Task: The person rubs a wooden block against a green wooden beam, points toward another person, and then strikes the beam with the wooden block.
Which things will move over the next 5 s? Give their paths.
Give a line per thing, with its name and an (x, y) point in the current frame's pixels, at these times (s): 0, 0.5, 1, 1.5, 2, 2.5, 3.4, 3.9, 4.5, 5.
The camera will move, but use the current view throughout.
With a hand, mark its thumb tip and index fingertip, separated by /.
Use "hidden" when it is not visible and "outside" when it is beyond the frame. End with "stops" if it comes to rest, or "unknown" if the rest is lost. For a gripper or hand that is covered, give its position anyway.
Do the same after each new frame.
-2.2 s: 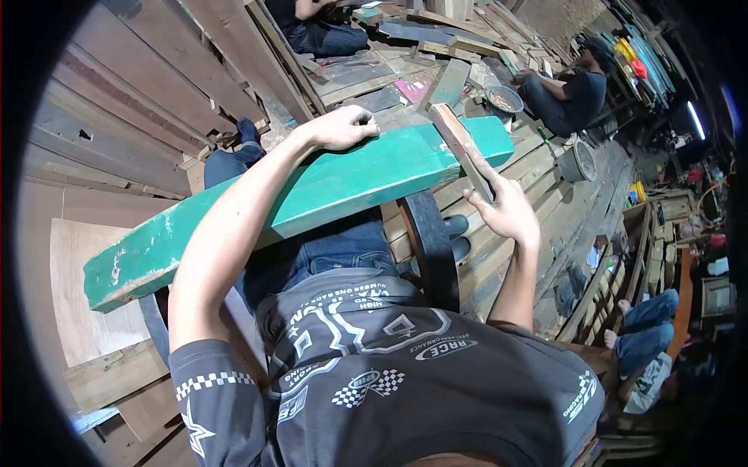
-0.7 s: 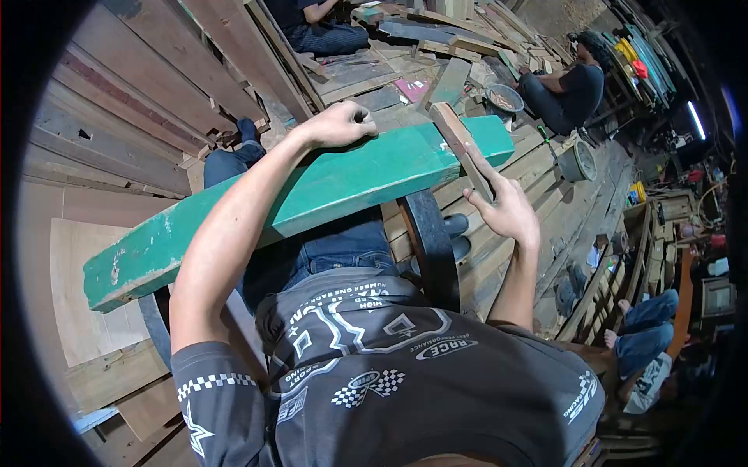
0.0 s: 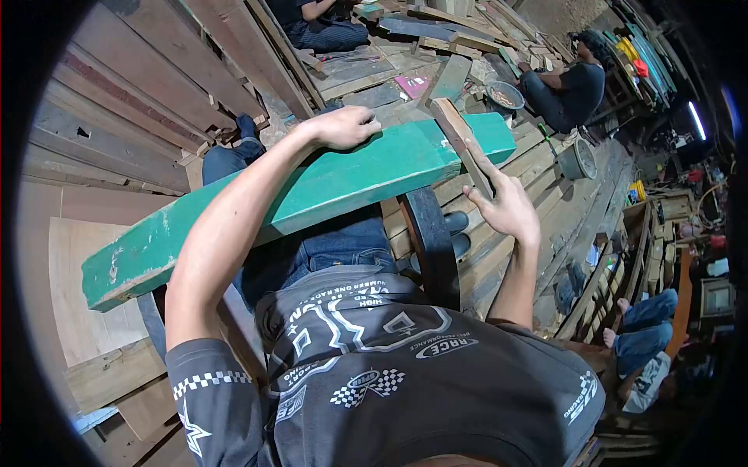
left hand: (381, 127)/(368, 130) (379, 114)/(370, 118) (374, 126)/(367, 128) (383, 126)/(369, 130) (376, 121)/(363, 128) (370, 109)/(368, 117) (341, 268)/(326, 230) (351, 248)/(331, 218) (340, 205)/(331, 197) (318, 97)/(304, 95)

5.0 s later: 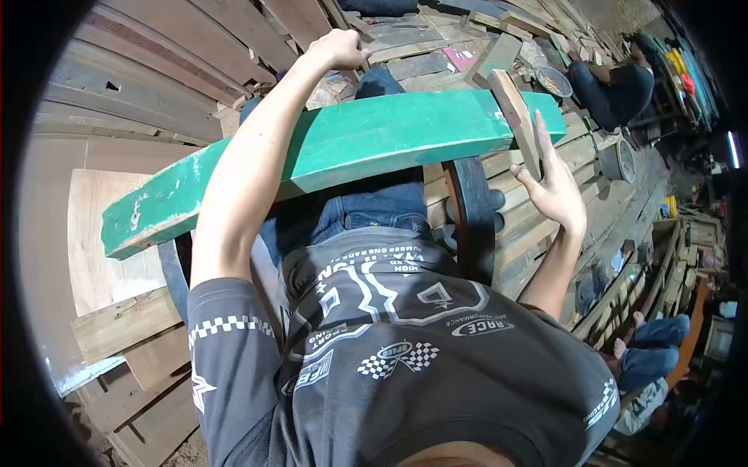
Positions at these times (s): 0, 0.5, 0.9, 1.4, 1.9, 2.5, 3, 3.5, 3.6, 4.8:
small brown wooden block: (517, 120) (527, 124) (472, 118) (474, 121) (482, 93) (453, 79) (445, 77) (443, 76) (444, 82) (432, 73)
left hand: (369, 53)/(353, 50) (374, 68)/(359, 63) (373, 67)/(356, 63) (372, 69)/(356, 66) (374, 72)/(360, 65) (375, 74)/(363, 67) stops
right hand: (520, 169)/(536, 112) (553, 177)/(547, 136) (487, 182)/(482, 133) (476, 182)/(481, 133) (502, 109)/(481, 94) (483, 98)/(481, 112) (472, 85)/(471, 99) (467, 93)/(468, 104) (470, 106)/(472, 112) (446, 61)/(450, 84)

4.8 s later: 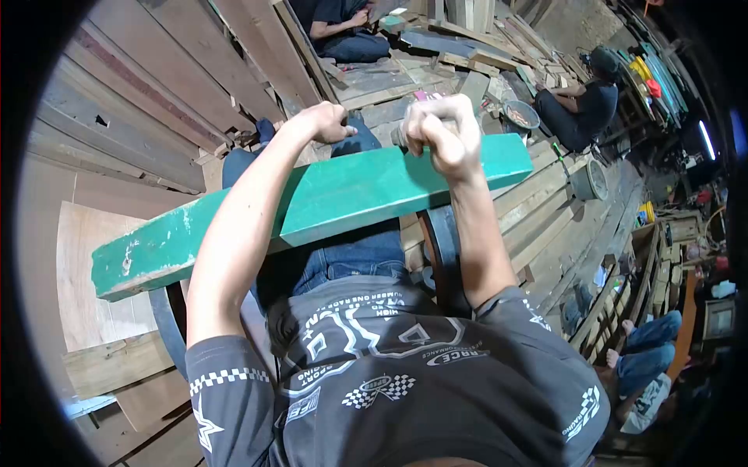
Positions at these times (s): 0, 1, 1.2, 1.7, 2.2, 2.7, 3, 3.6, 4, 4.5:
small brown wooden block: (402, 137) (406, 132) (403, 136) (443, 126) (442, 128) (439, 127) (439, 127) (419, 139) (421, 139) (411, 133)
left hand: (354, 132)/(338, 124) (353, 132)/(343, 127) (354, 134)/(347, 128) (382, 135)/(379, 133) (409, 149)/(399, 143) (411, 139)/(399, 142) (390, 106)/(383, 115) (376, 94)/(360, 100) (375, 99)/(359, 104) (372, 99)/(362, 101)
right hand: (414, 124)/(419, 145) (416, 126)/(422, 144) (394, 114)/(397, 129) (474, 120)/(462, 133) (471, 119)/(456, 131) (461, 118)/(452, 135) (461, 122)/(452, 137) (438, 176)/(437, 174) (430, 161)/(435, 164) (418, 154)/(425, 159)

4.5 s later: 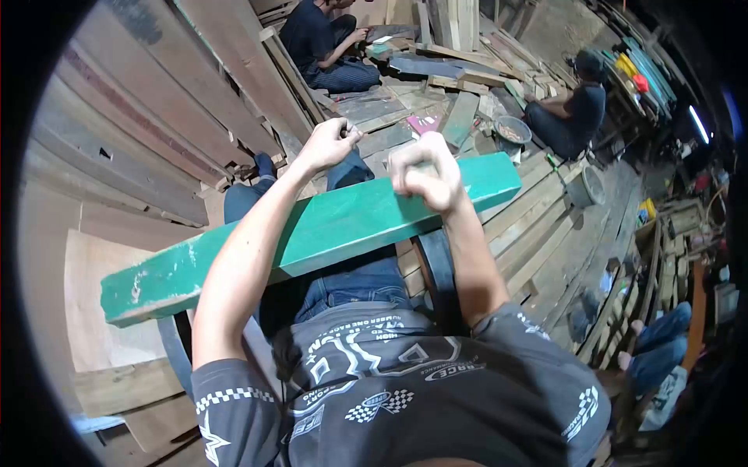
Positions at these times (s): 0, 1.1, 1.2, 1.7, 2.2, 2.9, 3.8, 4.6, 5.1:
small brown wooden block: (392, 166) (397, 165) (401, 165) (406, 167) (404, 173) (425, 168) (403, 173) (398, 173) (390, 168)
right hand: (398, 185)/(407, 189) (420, 166)/(420, 175) (421, 193)/(432, 193) (436, 187)/(434, 191) (440, 194)/(436, 196) (493, 166)/(478, 181) (432, 209)/(433, 206) (401, 215)/(406, 206) (412, 172)/(411, 178)

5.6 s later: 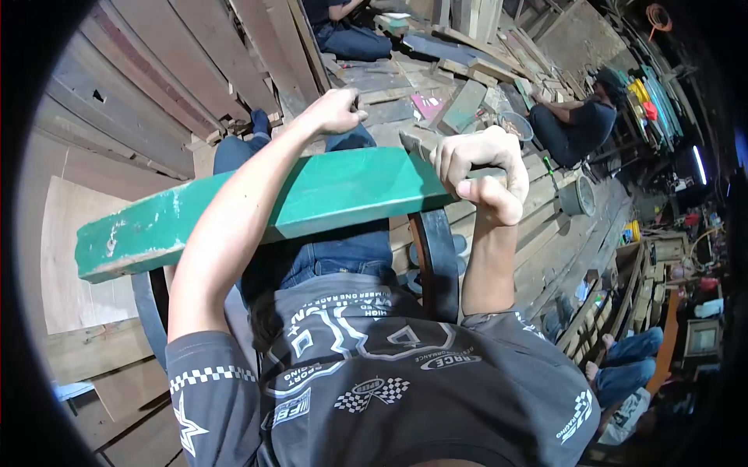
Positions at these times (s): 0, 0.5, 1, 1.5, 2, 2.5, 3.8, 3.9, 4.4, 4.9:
small brown wooden block: (425, 148) (410, 138) (457, 155) (431, 146) (422, 185) (457, 176) (438, 165) (430, 166) (412, 141) (408, 157)
right hand: (466, 196)/(465, 186) (431, 126)/(425, 139) (518, 240)/(502, 216) (444, 204)/(446, 196) (417, 285)/(430, 271) (448, 266)/(453, 250) (467, 256)/(460, 234) (447, 258)/(447, 236) (436, 181)/(432, 181) (435, 230)/(433, 216)

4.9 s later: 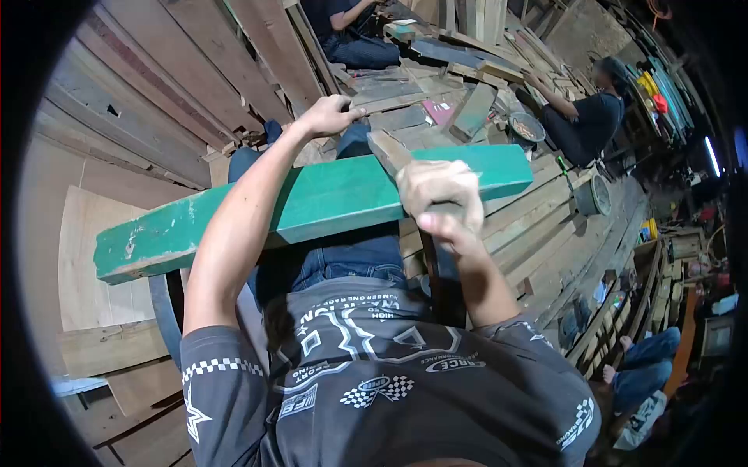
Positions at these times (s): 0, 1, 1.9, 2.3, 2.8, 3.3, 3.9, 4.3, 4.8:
small brown wooden block: (396, 160) (387, 166) (404, 164) (399, 175) (379, 177) (395, 119) (424, 29) hidden hidden
left hand: (364, 111)/(349, 119) (364, 114)/(350, 119) (366, 119)/(350, 120) (364, 118)/(348, 120) (348, 146)/(337, 140) (343, 152)/(331, 150) (342, 149)/(334, 152) (344, 149)/(335, 147) (353, 151)/(338, 146)
right hand: (423, 228)/(425, 216) (400, 258)/(411, 238) (390, 176)/(381, 153) (384, 188)/(384, 176) (363, 213)/(362, 192) (377, 130)/(384, 117) (398, 41)/(436, 29) (392, 67)/(424, 49) (394, 67)/(424, 49)

